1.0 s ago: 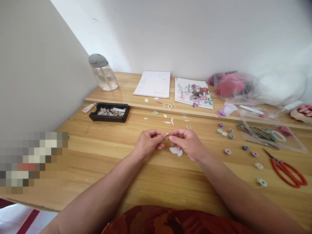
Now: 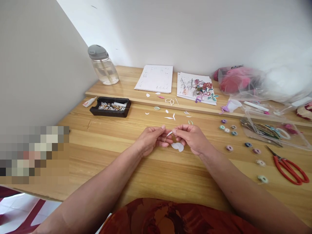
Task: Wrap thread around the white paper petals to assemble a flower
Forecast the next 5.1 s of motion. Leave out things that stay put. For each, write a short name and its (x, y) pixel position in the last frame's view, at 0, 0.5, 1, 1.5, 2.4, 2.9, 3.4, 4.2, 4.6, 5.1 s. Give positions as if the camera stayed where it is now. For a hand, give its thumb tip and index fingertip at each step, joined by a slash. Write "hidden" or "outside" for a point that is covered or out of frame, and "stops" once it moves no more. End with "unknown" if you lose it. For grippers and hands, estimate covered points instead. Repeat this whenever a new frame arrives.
small white paper petal with wire and thread: (170, 133) (171, 132) (166, 126) (160, 119) (184, 132) (193, 127) (208, 106) (204, 107) (203, 104) (203, 104)
left hand: (167, 126)/(172, 133) (172, 132)/(172, 132) (168, 127)/(164, 128) (161, 120)/(158, 123) (184, 132)/(180, 133) (197, 128)/(189, 129) (210, 106)/(204, 109) (207, 106)/(199, 109) (203, 104)/(197, 107) (205, 102)/(197, 106)
right hand: (172, 130)/(175, 134) (171, 130)/(175, 133) (173, 129)/(173, 129) (173, 134)/(173, 136) (190, 131)/(192, 133) (201, 128)/(201, 128) (219, 108)/(212, 112) (210, 110)/(206, 105) (207, 114)/(206, 94) (210, 105)/(208, 110)

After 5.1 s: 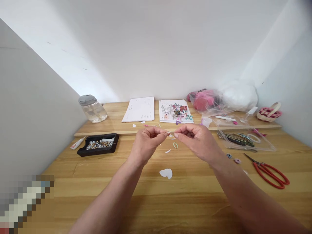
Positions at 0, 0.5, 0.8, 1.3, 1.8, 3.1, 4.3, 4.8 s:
small white paper petal with wire and thread: (170, 133) (171, 134) (170, 134) (172, 136) (173, 139) stops
left hand: (170, 133)/(167, 136) (171, 135)/(168, 138) (172, 135)/(169, 137) (174, 137)/(171, 139) (173, 142)/(174, 139) (170, 134)/(172, 136) (173, 136)/(174, 137) (168, 132)/(170, 138)
right hand: (175, 134)/(176, 137) (177, 135)/(173, 136) (177, 135)/(173, 135) (177, 135)/(173, 135) (178, 137)/(176, 139) (177, 141)/(178, 144) (177, 139)/(177, 140) (177, 139)/(178, 141)

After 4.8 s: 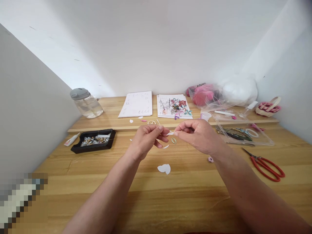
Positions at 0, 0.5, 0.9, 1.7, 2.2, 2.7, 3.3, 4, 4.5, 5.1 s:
small white paper petal with wire and thread: (171, 133) (173, 134) (173, 134) (172, 131) (167, 128) (171, 130) (169, 131) (167, 129) (166, 128) (170, 132)
left hand: (166, 127)/(169, 133) (176, 134)/(173, 137) (176, 134)/(173, 135) (173, 132)/(169, 135) (167, 124)/(164, 128) (172, 132)/(168, 136) (169, 130)/(165, 133) (165, 128)/(162, 132) (166, 127)/(160, 131) (170, 133)/(166, 137)
right hand: (176, 134)/(177, 136) (177, 135)/(176, 137) (177, 135)/(176, 136) (179, 127)/(177, 129) (172, 132)/(172, 135) (176, 128)/(177, 130) (175, 133)/(174, 135) (175, 134)/(173, 136) (168, 131)/(171, 136) (173, 126)/(174, 129)

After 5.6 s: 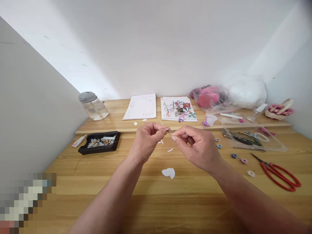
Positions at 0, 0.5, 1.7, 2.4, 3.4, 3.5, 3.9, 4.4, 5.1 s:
small white paper petal with wire and thread: (169, 131) (176, 138) (171, 132) (176, 138) (174, 137) (172, 135) (170, 134) (172, 134) (176, 139)
left hand: (169, 129)/(166, 131) (177, 138)/(173, 141) (172, 131)/(169, 135) (177, 138)/(174, 142) (176, 138)/(172, 140) (173, 134)/(170, 138) (172, 133)/(167, 136) (173, 134)/(170, 138) (176, 140)/(173, 143)
right hand: (176, 139)/(174, 142) (178, 131)/(179, 133) (172, 134)/(175, 138) (175, 131)/(177, 134) (174, 132)/(175, 136) (173, 134)/(175, 138) (174, 140)/(174, 143) (173, 134)/(175, 137) (177, 133)/(177, 137)

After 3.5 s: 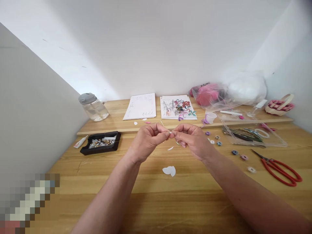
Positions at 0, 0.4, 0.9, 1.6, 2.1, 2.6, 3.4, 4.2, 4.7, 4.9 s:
left hand: (172, 132)/(169, 136) (171, 131)/(166, 134) (172, 132)/(169, 136) (175, 138)/(172, 141) (168, 128)/(166, 131) (175, 136)/(172, 139) (175, 138)/(171, 140) (174, 137)/(170, 139) (170, 131)/(167, 135) (169, 128)/(165, 132)
right hand: (172, 132)/(174, 136) (173, 138)/(173, 141) (172, 132)/(174, 135) (176, 131)/(176, 134) (168, 137)/(173, 142) (174, 130)/(176, 133) (174, 131)/(176, 133) (175, 132)/(176, 134) (170, 132)/(174, 136) (169, 134)/(174, 140)

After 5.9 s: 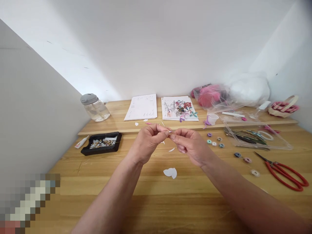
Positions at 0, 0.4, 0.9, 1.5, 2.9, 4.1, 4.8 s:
small white paper petal with wire and thread: (170, 132) (170, 133) (174, 138) (173, 134) (169, 132) (174, 136) (176, 136)
left hand: (172, 131)/(168, 135) (172, 132)/(168, 136) (176, 139)/(172, 141) (174, 134)/(170, 137) (170, 131)/(167, 133) (175, 137)/(170, 140) (175, 137)/(172, 140)
right hand: (170, 135)/(173, 140) (173, 138)/(173, 140) (175, 132)/(175, 135) (173, 132)/(175, 135) (171, 138)/(173, 143) (174, 132)/(176, 135) (175, 131)/(177, 134)

